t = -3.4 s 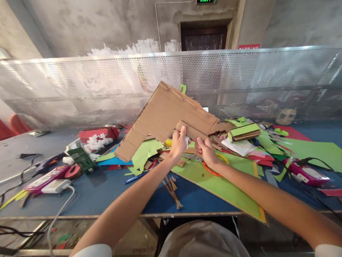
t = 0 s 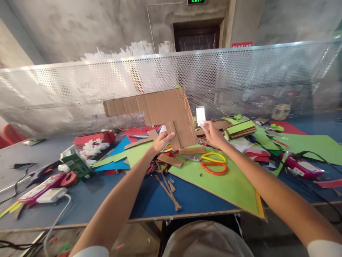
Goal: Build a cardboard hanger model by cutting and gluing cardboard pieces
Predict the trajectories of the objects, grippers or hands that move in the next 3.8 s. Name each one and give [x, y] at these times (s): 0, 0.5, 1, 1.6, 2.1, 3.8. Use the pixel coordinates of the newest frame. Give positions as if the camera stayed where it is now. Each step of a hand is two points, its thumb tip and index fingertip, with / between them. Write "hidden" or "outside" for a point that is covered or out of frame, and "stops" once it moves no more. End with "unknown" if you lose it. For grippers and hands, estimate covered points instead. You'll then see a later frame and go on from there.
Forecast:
large L-shaped cardboard sheet: [163, 109] [166, 108] [169, 106] [140, 106] [166, 105] [168, 101]
small rectangular cardboard strip: [173, 135] [178, 136] [184, 138] [160, 127] [182, 136] [186, 139]
pink pen: [205, 126] [197, 134] [196, 132] [194, 141] [194, 131] [196, 130]
right hand: [204, 129]/[203, 126] [194, 136]/[191, 130] [194, 135]/[187, 124] [191, 144]/[185, 141] [195, 136]/[187, 124] [196, 132]/[192, 128]

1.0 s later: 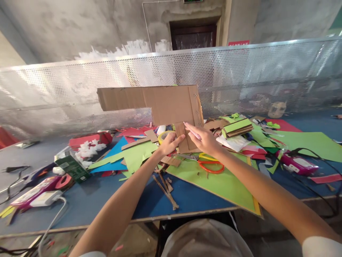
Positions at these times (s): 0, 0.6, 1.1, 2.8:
large L-shaped cardboard sheet: [166, 106] [136, 106] [162, 104] [164, 100]
small rectangular cardboard strip: [181, 137] [156, 127] [179, 136] [183, 138]
pink pen: [193, 131] [191, 140] [191, 131] [193, 129]
left hand: [186, 138]/[186, 140] [159, 123]/[160, 126] [183, 135]/[183, 137] [186, 140]/[181, 142]
right hand: [191, 134]/[184, 123] [188, 143]/[182, 141] [191, 135]/[184, 123] [192, 131]/[189, 127]

